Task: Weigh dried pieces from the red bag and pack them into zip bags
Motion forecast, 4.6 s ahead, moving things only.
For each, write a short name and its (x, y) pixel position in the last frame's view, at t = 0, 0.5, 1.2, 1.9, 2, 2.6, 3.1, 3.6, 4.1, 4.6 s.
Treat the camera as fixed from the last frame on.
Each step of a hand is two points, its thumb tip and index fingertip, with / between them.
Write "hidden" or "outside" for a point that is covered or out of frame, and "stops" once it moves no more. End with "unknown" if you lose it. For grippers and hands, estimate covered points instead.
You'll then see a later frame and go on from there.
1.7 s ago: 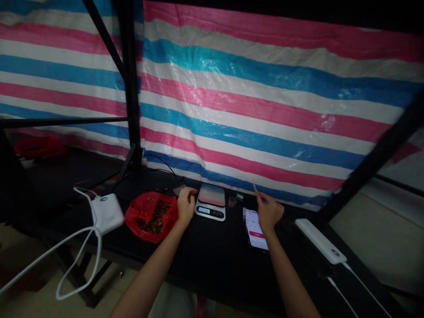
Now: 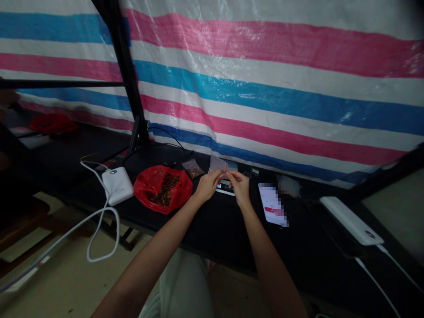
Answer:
clear zip bag: (218, 166) (223, 169) (225, 171) (226, 174) (225, 174) (226, 179) (226, 178) (224, 174) (226, 172) (221, 171)
small clear plastic cup: (247, 176) (247, 176) (247, 176) hidden hidden hidden hidden (247, 177) (247, 175) (236, 168)
left hand: (222, 176)/(223, 180) (221, 178)/(221, 179) (222, 180)/(222, 177) (232, 187)/(228, 166) (231, 186)/(228, 166) (233, 191)/(229, 169) (233, 188)/(228, 169) (230, 182)/(226, 168) (229, 179)/(223, 165) (228, 178)/(223, 166)
right hand: (227, 173)/(225, 172) (225, 175)/(224, 176) (229, 174)/(228, 173) (231, 174)/(230, 172) (231, 174)/(229, 172) (229, 175)/(229, 174) (232, 175)/(230, 173) (249, 172)/(249, 164) (243, 177)/(251, 167) (233, 172)/(232, 163)

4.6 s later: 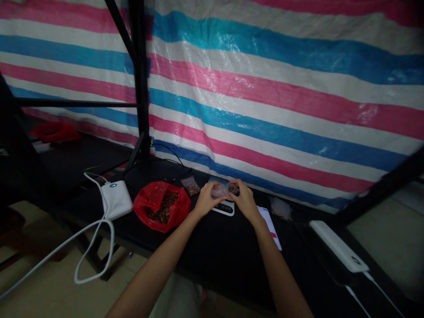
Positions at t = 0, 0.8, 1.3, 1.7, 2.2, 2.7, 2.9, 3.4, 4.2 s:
small clear plastic cup: (233, 188) (240, 193) (219, 201) (159, 200) (166, 201) (159, 203) (157, 201) (180, 193) (244, 192)
left hand: (226, 198)/(221, 186) (228, 191)/(225, 180) (183, 194)/(185, 177) (137, 190)/(142, 191) (138, 200)/(145, 199) (135, 198)/(143, 197) (129, 199)/(138, 199) (134, 201)/(127, 190) (227, 194)/(227, 181)
right hand: (230, 192)/(230, 183) (236, 195)/(237, 185) (217, 203)/(220, 191) (167, 198)/(158, 197) (173, 197)/(170, 197) (165, 205)/(159, 197) (158, 208)/(153, 199) (178, 201)/(178, 188) (239, 189)/(243, 184)

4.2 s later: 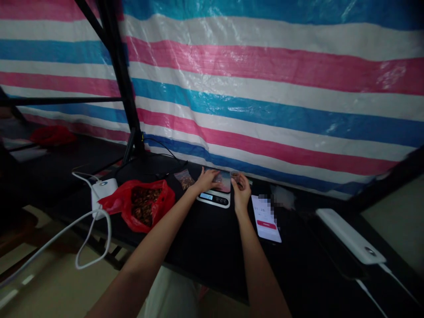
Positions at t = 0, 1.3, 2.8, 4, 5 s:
clear zip bag: (221, 180) (220, 179) (213, 178) stops
small clear plastic cup: (238, 181) (226, 174) (228, 173) (155, 196) (148, 193)
red plastic bag of dried pieces: (142, 204) (142, 204) (142, 204) (154, 204) (151, 199)
left hand: (222, 184)/(222, 170) (229, 185)/(229, 170) (159, 192)/(164, 185) (126, 206)/(136, 199) (129, 205)/(119, 201)
right hand: (233, 178)/(239, 172) (228, 175)/(229, 166) (230, 176)/(234, 166) (162, 197)/(152, 198) (147, 202)/(149, 189)

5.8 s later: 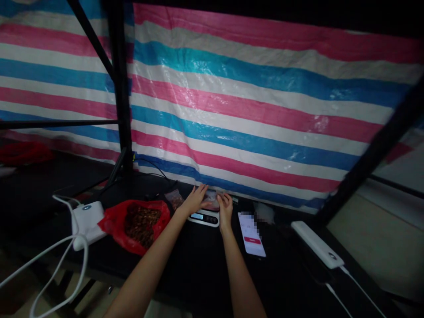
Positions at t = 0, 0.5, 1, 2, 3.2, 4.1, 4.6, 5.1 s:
clear zip bag: (210, 201) (211, 200) (212, 202) (211, 196) (194, 185) (208, 199) (209, 199) (211, 198)
left hand: (211, 202)/(210, 186) (212, 205)/(212, 192) (216, 210)/(214, 193) (214, 198)/(214, 191) (194, 178)/(198, 175) (214, 199)/(216, 197) (213, 197)/(215, 193) (215, 199)/(212, 189)
right hand: (219, 196)/(224, 192) (220, 195)/(222, 192) (222, 195)/(224, 191) (221, 195)/(226, 192) (228, 194)/(231, 190) (223, 194)/(222, 186) (225, 195)/(226, 187) (227, 194)/(230, 194)

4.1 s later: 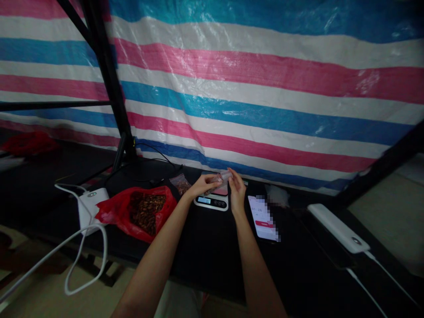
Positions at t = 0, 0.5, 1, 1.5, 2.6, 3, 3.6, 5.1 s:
small clear plastic cup: (226, 176) (229, 176) (234, 174) (212, 179) (154, 206) (148, 210) (154, 194) (231, 176)
left hand: (221, 184)/(223, 181) (220, 181)/(222, 177) (222, 183)/(219, 173) (154, 232)/(163, 228) (120, 224)/(125, 213) (122, 217)/(128, 207) (123, 215)/(100, 218) (221, 181)/(218, 171)
right hand: (231, 178)/(230, 170) (233, 179)/(235, 171) (236, 178)/(239, 177) (216, 182)/(215, 172) (162, 207)/(149, 206) (154, 213)/(144, 209) (155, 199)/(156, 188) (235, 178)/(236, 172)

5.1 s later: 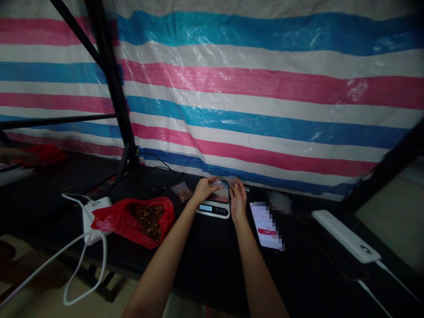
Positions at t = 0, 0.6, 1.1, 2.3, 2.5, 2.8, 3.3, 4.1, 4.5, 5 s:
small clear plastic cup: (232, 183) (225, 181) (222, 182) (236, 188) (240, 192) (239, 190) (238, 193) (188, 191) (151, 207) (150, 223)
red plastic bag of dried pieces: (140, 220) (140, 220) (140, 220) (140, 220) (140, 220) (140, 220) (140, 220) (140, 220) (136, 225) (125, 225)
left hand: (222, 188)/(219, 178) (222, 190)/(221, 181) (222, 191)/(221, 183) (203, 181)/(206, 180) (200, 182)/(204, 182) (200, 183)/(203, 183) (201, 183)/(204, 184) (135, 270)/(127, 254) (140, 252)/(132, 237) (142, 242)/(124, 232)
right hand: (236, 185)/(237, 179) (229, 184)/(234, 177) (227, 184)/(226, 178) (237, 188)/(240, 189) (243, 189)/(247, 187) (240, 190)/(241, 185) (236, 195)/(239, 189) (189, 195)/(189, 184) (156, 213)/(147, 215) (158, 224)/(144, 224)

